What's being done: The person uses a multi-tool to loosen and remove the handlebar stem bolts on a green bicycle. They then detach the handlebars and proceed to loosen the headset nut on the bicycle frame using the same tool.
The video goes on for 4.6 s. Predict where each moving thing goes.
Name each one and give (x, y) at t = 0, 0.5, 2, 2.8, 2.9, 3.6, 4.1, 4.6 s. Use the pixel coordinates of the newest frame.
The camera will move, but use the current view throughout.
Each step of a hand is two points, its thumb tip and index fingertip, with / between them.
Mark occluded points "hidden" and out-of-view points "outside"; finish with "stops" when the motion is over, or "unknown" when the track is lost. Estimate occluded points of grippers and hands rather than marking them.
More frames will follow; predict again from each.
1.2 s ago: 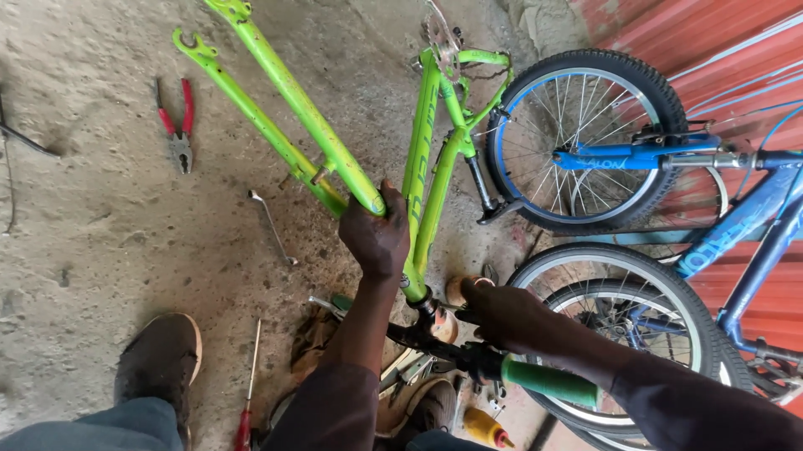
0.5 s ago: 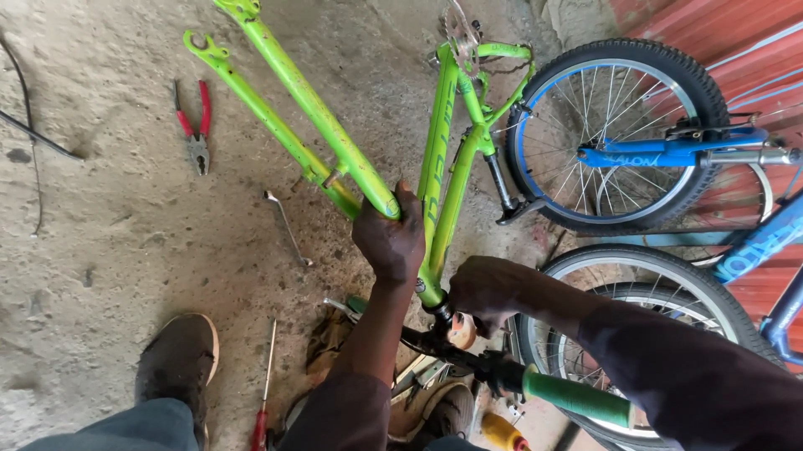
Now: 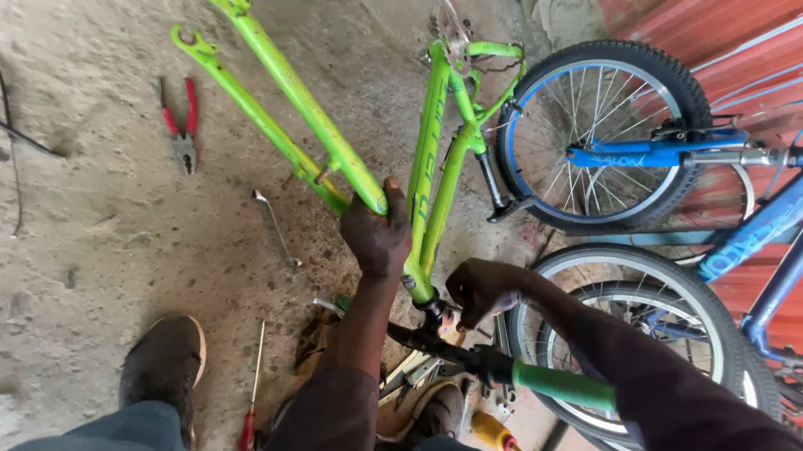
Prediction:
green bicycle frame with fork and handlebars: (423, 210) (431, 202) (434, 207) (432, 209) (435, 213) (427, 215) (420, 204) (503, 133)
left hand: (392, 182)/(398, 205) (386, 177)/(395, 201) (397, 180)/(402, 203) (392, 184)/(398, 205) (397, 185)/(401, 206) (388, 184)/(390, 204) (323, 165)/(352, 181) (430, 165)/(448, 167)
right hand: (465, 331)/(471, 306) (468, 326)/(472, 297) (460, 309)/(472, 308) (463, 305)/(470, 310) (463, 309)/(471, 310) (466, 374)/(470, 349) (446, 312)/(451, 315) (606, 60)/(668, 98)

